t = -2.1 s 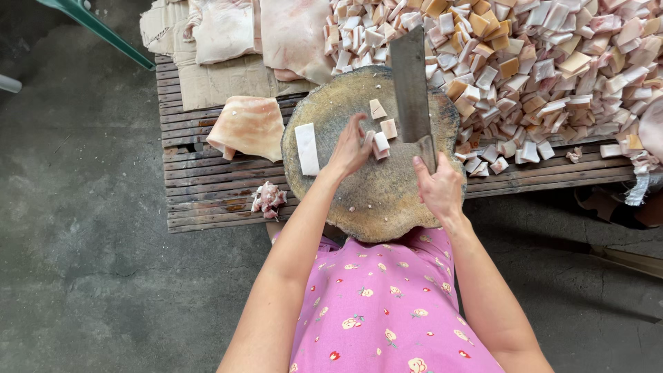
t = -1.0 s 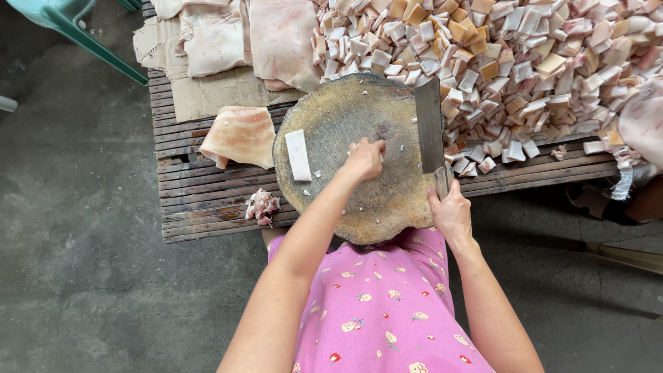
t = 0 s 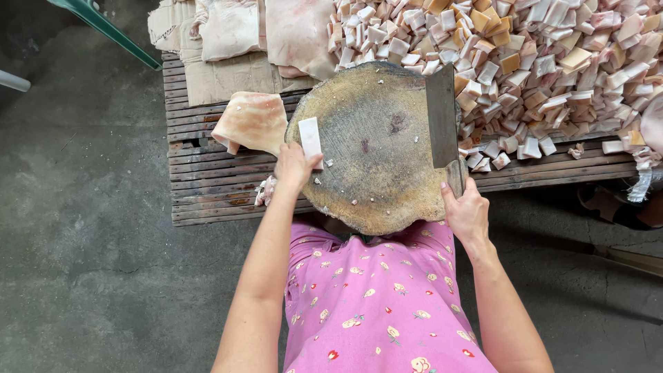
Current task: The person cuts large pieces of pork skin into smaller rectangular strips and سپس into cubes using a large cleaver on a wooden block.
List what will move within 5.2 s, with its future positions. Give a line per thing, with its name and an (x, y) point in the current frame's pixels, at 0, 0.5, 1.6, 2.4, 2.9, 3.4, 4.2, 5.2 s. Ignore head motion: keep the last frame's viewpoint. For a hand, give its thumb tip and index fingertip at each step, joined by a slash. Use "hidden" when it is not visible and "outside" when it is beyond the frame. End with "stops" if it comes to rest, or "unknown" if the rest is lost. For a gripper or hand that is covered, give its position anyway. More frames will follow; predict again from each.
large steel cleaver: (443, 124) (423, 137) (380, 113) (367, 126) (438, 117) (449, 146) (446, 142) (421, 141)
white rectangular pork skin strip: (311, 142) (377, 139) (373, 142) (361, 147) hidden hidden hidden hidden
handful of pork skin cubes: hidden hidden hidden (382, 106) (382, 106) (386, 114) (389, 54) hidden
left hand: (318, 157)/(296, 151) (366, 151)/(359, 137) (363, 144)/(359, 144) (364, 149)/(357, 141) (354, 113)/(353, 97) (406, 144)/(396, 115) (401, 58)/(402, 72) (243, 115)/(239, 118)
right hand: (444, 186)/(454, 187) (428, 187)/(442, 192) (393, 171)/(406, 171) (389, 178)/(403, 175) (445, 158)/(439, 170) (445, 199)/(455, 207) (443, 199)/(455, 205) (427, 196)/(446, 194)

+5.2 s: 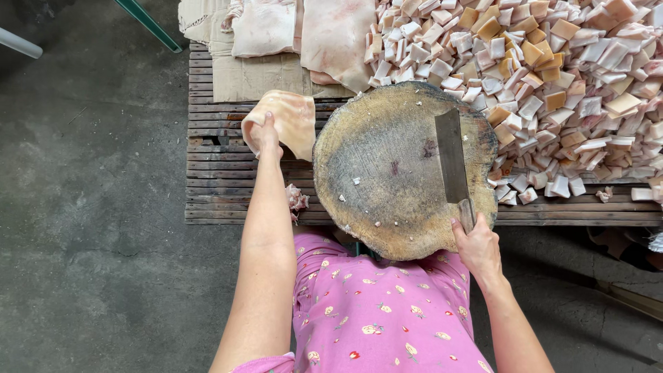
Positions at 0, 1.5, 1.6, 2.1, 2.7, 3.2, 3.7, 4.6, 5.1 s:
large steel cleaver: (453, 164) (468, 164) (468, 164) (445, 135) (492, 65) (403, 98) (444, 113) (468, 75) (405, 118)
large tapered slab of pork skin: (283, 122) (377, 147) (376, 146) (387, 151) (383, 158) (380, 158) (383, 161) (392, 151) (380, 168)
left hand: (270, 111)/(264, 112) (348, 184)/(327, 161) (334, 184)/(326, 160) (350, 189)/(334, 166) (355, 165)/(336, 155) (364, 169)/(354, 163) (358, 164)/(347, 160) (369, 151)/(356, 148) (371, 164)/(361, 157)
right hand: (453, 220)/(471, 220) (466, 221)/(486, 216) (465, 221)/(477, 220) (447, 207)/(453, 211) (462, 155)/(475, 153) (411, 146)/(425, 147) (450, 174)/(459, 179) (464, 176)/(473, 178) (412, 170)/(427, 167)

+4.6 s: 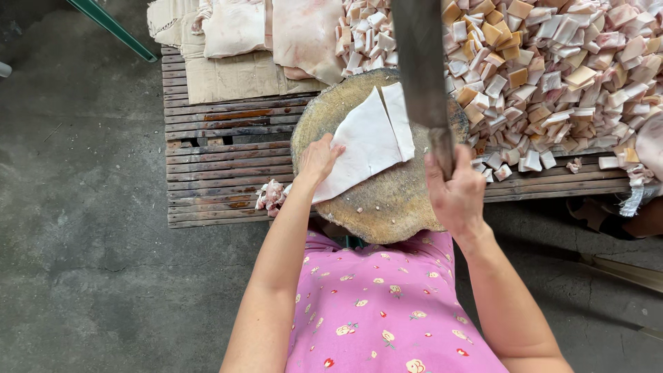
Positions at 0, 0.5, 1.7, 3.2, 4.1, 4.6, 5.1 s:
large steel cleaver: (423, 64) (374, 112) (399, 144) (376, 122) (369, 99) (399, 90) (399, 140)
large tapered slab of pork skin: (363, 145) (354, 163) (342, 164) (354, 158) (354, 155) (353, 167) (354, 161)
left hand: (343, 147)/(330, 146) (346, 159)/(337, 154) (331, 159)/(320, 152) (357, 138)/(345, 124) (357, 128)/(351, 114) (343, 143)/(347, 134) (344, 136)/(350, 125)
right hand: (429, 162)/(440, 163) (386, 162)/(401, 158) (415, 199)/(426, 199) (392, 178)/(405, 172) (387, 151)/(401, 149) (413, 162)/(423, 161) (415, 194)/(427, 192)

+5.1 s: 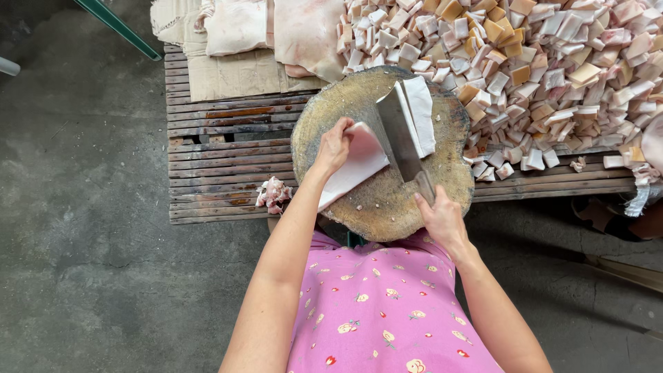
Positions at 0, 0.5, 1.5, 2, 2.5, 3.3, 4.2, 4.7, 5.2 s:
large steel cleaver: (400, 140) (451, 70) (362, 98) (417, 65) (373, 139) (363, 132) (374, 85) (353, 137) (373, 133)
large tapered slab of pork skin: (355, 162) (356, 155) (352, 149) (356, 148) (352, 157) (353, 155) (345, 147) (348, 154) (318, 153)
left hand: (345, 136)/(352, 126) (333, 135)/(328, 120) (348, 147)/(339, 140) (348, 142)/(336, 130) (344, 150)/(334, 141) (349, 153)/(343, 145) (330, 149)/(316, 131) (346, 153)/(344, 145) (321, 152)/(318, 147)
right hand: (415, 194)/(427, 193) (431, 178)/(441, 171) (381, 155)/(391, 149) (418, 166)/(430, 162) (398, 197)/(410, 194) (382, 189)/(396, 184) (396, 184)/(408, 177) (377, 189)/(390, 183) (395, 192)/(403, 192)

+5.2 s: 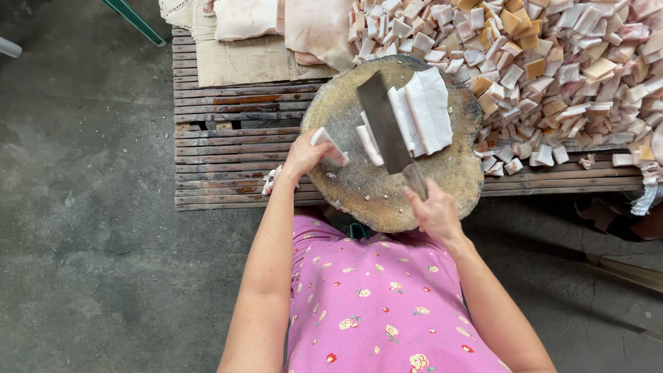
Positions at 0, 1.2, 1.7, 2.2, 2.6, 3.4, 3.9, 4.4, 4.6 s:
large steel cleaver: (386, 126) (388, 152) (456, 144) (443, 85) (415, 110) (441, 111) (477, 137) (468, 138) (468, 137)
bunch of overlapping white pork skin strips: (420, 114) (354, 152) (348, 142) stops
short narrow pork skin strip: hidden (317, 166) (396, 138) (396, 137) (393, 138) (389, 140) (425, 131) hidden hidden
left hand: (331, 145)/(328, 139) (324, 164)/(321, 149) (394, 145)/(390, 137) (378, 134)/(377, 119) (385, 140)/(377, 132) (381, 138)/(382, 127) (446, 151)/(445, 126) (432, 72)/(415, 33) (397, 39)/(390, 13)
right hand: (406, 189)/(413, 188) (410, 211)/(420, 207) (452, 200)/(465, 200) (439, 174)/(449, 172) (424, 168)/(433, 171) (445, 166)/(442, 172) (468, 194)/(473, 202) (462, 196)/(474, 199) (462, 192)/(475, 195)

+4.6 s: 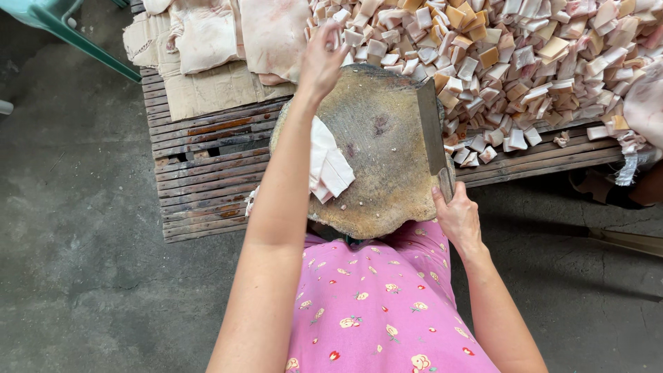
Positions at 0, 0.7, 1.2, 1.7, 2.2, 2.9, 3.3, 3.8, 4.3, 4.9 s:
large steel cleaver: (432, 133) (426, 140) (406, 67) (403, 89) (433, 135) (433, 133) (424, 136) (380, 108) (359, 109) (452, 143)
tapered pork skin strip: (318, 155) (381, 133) (376, 134) (379, 127) (386, 131) (384, 134) (381, 137) (378, 138) (372, 123) (395, 132)
left hand: (346, 49)/(336, 26) (369, 135)/(365, 120) (362, 136)/(357, 131) (365, 135)/(363, 125) (385, 145)/(376, 123) (377, 146)/(371, 128) (375, 138)/(363, 133) (348, 133)/(340, 126) (374, 151)/(367, 135) (394, 133)/(391, 115)
right hand: (434, 188)/(449, 188) (430, 200)/(440, 199) (404, 160)/(415, 157) (414, 161)/(423, 159) (434, 190)/(446, 190) (435, 189)/(446, 189) (429, 190)/(436, 192) (398, 171)/(413, 169) (384, 163)/(397, 160) (448, 198)/(451, 204)

